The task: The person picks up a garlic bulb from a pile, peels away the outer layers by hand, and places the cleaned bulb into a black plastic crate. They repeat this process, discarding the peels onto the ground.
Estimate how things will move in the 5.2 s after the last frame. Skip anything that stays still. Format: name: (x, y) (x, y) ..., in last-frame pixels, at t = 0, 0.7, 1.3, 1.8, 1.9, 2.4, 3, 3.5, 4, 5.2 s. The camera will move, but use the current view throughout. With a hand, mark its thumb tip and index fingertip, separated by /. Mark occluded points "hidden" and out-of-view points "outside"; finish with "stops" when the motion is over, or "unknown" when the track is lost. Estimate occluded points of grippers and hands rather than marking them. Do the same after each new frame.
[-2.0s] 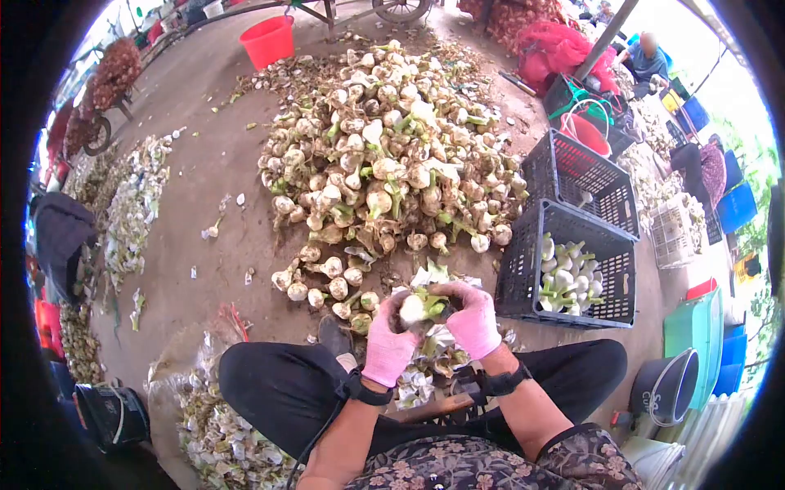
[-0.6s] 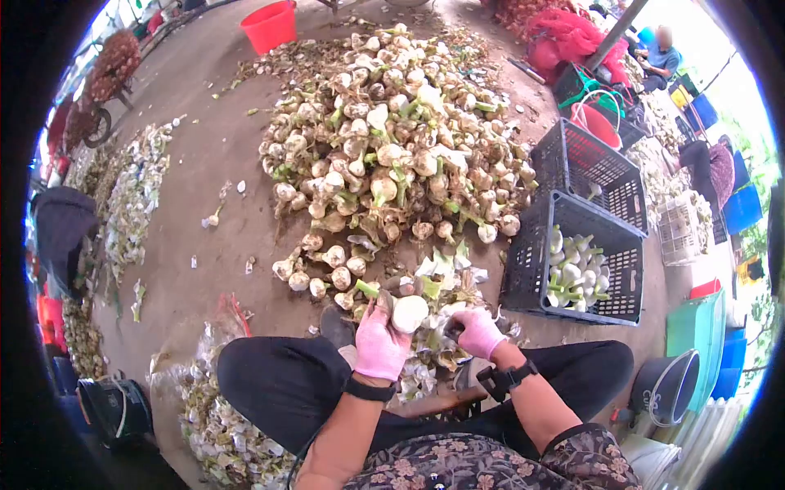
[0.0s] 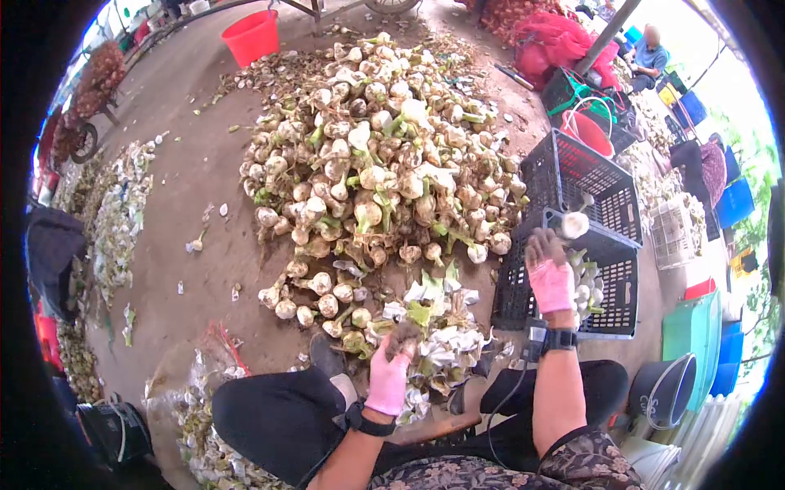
garlic bulb: (432, 251) (406, 310) (404, 340) (410, 341) (410, 344) (426, 351) (427, 349) (436, 367) (429, 355) (499, 277)
left hand: (410, 348)/(408, 329) (406, 346)/(383, 309) (400, 365)/(392, 325) (393, 343)/(400, 325) (391, 343)/(398, 325) (427, 370)/(419, 328) (430, 365)/(418, 328) (431, 368)/(430, 334) (438, 361)/(423, 328) (418, 356)/(411, 331)
right hand: (559, 242)/(550, 231) (424, 312)/(421, 301) (409, 329)/(405, 315) (425, 339)/(422, 326) (426, 340)/(423, 327) (450, 317)/(445, 305) (452, 352)/(438, 334) (452, 337)/(452, 331) (461, 357)/(443, 339) (492, 302)/(492, 280)

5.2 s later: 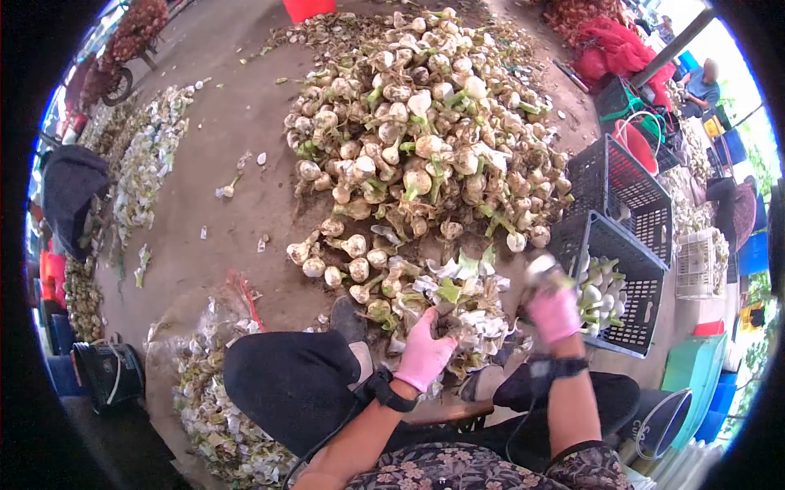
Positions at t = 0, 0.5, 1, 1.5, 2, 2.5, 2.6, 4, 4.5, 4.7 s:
garlic bulb with long green stem: (451, 229) (449, 224) (454, 293) (451, 326) (445, 322) (458, 328) (460, 328) (478, 355) (477, 346) (474, 348)
left hand: (452, 335)/(448, 308) (461, 325)/(450, 302) (455, 324)/(429, 289) (456, 341)/(448, 308) (443, 331)/(431, 300) (442, 327)/(441, 304) (444, 326)/(444, 305) (461, 347)/(471, 313) (487, 356)/(472, 304) (486, 359)/(473, 313)
right hand: (530, 292)/(533, 270) (457, 237)/(451, 219) (465, 292)/(456, 288) (454, 309)/(463, 290) (475, 316)/(479, 291) (499, 325)/(487, 298) (498, 323)/(488, 298) (481, 321)/(479, 308) (509, 340)/(504, 316) (512, 346)/(494, 331)

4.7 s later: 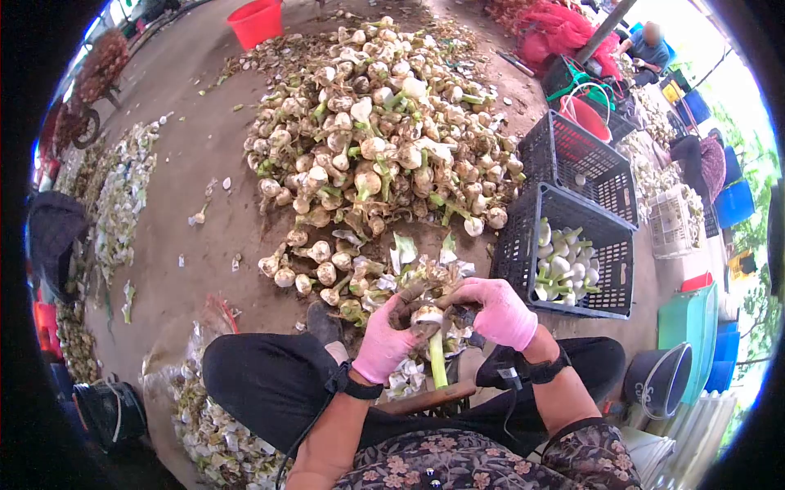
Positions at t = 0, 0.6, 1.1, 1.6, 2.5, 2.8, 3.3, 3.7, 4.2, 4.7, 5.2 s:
garlic bulb with long green stem: (427, 318) (426, 325) (443, 342) (426, 318) hidden hidden hidden hidden hidden hidden hidden
garlic bulb: (358, 287) (358, 287) (358, 287) (358, 287) (356, 288) (383, 291) (404, 303) (401, 297) (412, 304) (408, 299) (419, 313)
left hand: (440, 328)/(423, 288) (440, 334)/(426, 295) (451, 353)/(443, 304) (434, 323)/(418, 294) (418, 315)/(413, 294) (389, 313)/(370, 278) (404, 324)/(397, 283) (407, 313)/(385, 277) (413, 316)/(410, 284) (396, 297)/(400, 275) (418, 340)/(412, 292)
right hand: (467, 315)/(445, 301) (464, 320)/(445, 310) (460, 311)/(459, 301) (438, 336)/(429, 298) (364, 289)/(354, 279) (400, 281)/(394, 268) (413, 289)/(410, 273) (432, 305)/(421, 270) (436, 303)/(433, 275) (432, 291)/(427, 273) (455, 281)/(448, 266)

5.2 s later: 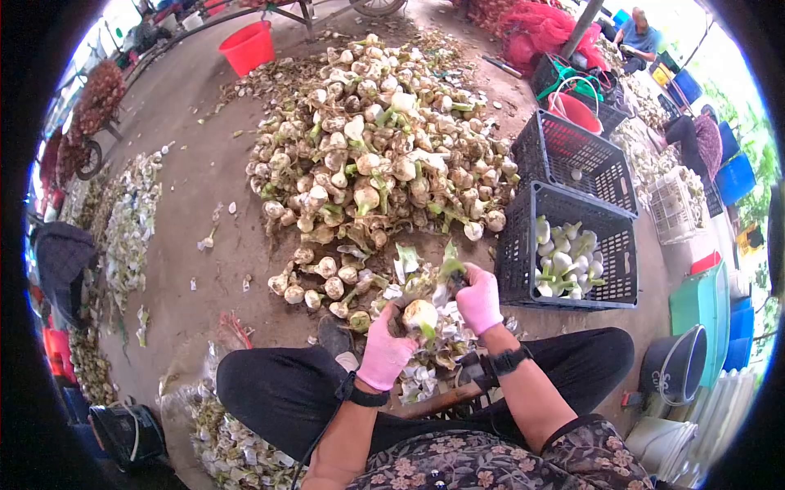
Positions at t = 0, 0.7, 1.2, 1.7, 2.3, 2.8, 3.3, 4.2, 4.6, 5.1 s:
garlic bulb: (420, 316) (416, 312) (431, 328) (423, 324) (423, 319) (577, 191) hidden hidden hidden hidden
garlic bulb: (359, 321) (359, 321) (359, 321) (359, 321) (359, 321) (359, 321) (357, 322) (400, 314) stops
left hand: (420, 341)/(412, 296) (421, 318)/(419, 297) (425, 330)/(428, 303) (430, 327)/(426, 314) (430, 326)/(416, 309) (430, 326)/(425, 312) (418, 324)/(418, 308) (407, 327)/(383, 289) (383, 307)/(381, 290) (404, 310)/(400, 292)
right hand: (455, 284)/(446, 270) (451, 315)/(436, 299) (456, 292)/(447, 284) (457, 323)/(441, 311) (446, 328)/(432, 292) (546, 227)/(541, 212) (364, 322)/(351, 311) (405, 297)/(406, 275) (432, 301)/(421, 276) (435, 307)/(431, 288)

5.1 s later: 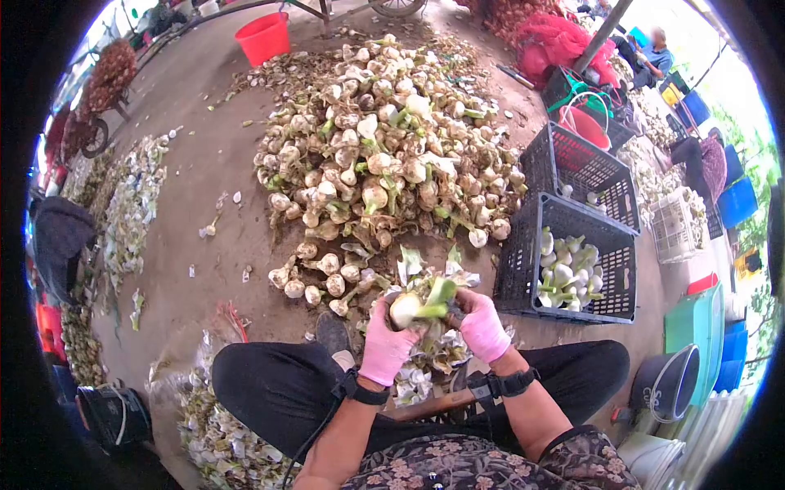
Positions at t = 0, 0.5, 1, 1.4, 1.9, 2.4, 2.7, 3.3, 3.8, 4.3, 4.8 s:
garlic bulb: (406, 310) (429, 323) (423, 309) (420, 313) (433, 327) (420, 320) (524, 252) hidden hidden hidden hidden
garlic bulb: hidden hidden hidden hidden (382, 237) (382, 237) (382, 237) (382, 237) (382, 275) (398, 285) (402, 302)
left hand: (409, 312)/(406, 293) (434, 345)/(425, 304) (425, 327)/(415, 297) (418, 322)/(413, 300) (430, 333)/(421, 295) (429, 322)/(413, 302) (433, 331)/(422, 307) (419, 319)/(411, 302) (407, 310)/(394, 294) (409, 307)/(391, 277) (402, 325)/(392, 289)
right hand: (441, 311)/(438, 292) (457, 304)/(445, 283) (447, 312)/(442, 297) (453, 313)/(439, 296) (454, 318)/(437, 304) (434, 345)/(429, 304) (532, 287)/(527, 272) (405, 282)/(396, 276) (383, 279)/(386, 267) (420, 293)/(416, 266) (403, 290)/(409, 275)

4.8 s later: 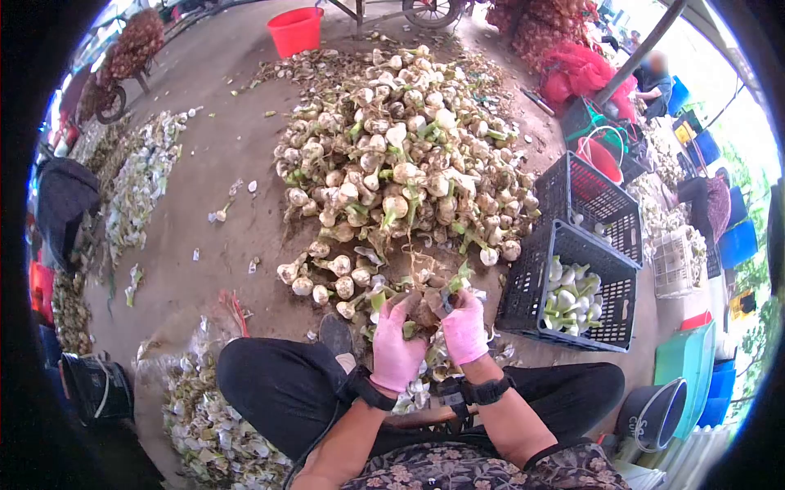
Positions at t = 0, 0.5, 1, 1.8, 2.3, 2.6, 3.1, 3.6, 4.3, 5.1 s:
garlic bulb: (426, 311) (429, 310) (416, 315) (443, 322) (441, 320) (452, 336) (445, 326) (462, 349) (447, 328) (617, 218)
left hand: (421, 334)/(417, 298) (428, 332)/(422, 294) (399, 309)/(405, 301) (444, 340)/(440, 306) (436, 328)/(437, 305) (440, 333)/(448, 311) (441, 335)/(434, 310) (451, 342)/(458, 327) (447, 334)/(435, 305) (449, 343)/(451, 328)
right hand: (426, 300)/(432, 286) (443, 310)/(444, 286) (458, 332)/(443, 307) (462, 310)/(462, 284) (458, 318)/(452, 306) (461, 322)/(455, 309) (465, 327)/(459, 314) (474, 319)/(469, 312) (472, 320)/(469, 294) (580, 247)/(579, 228)

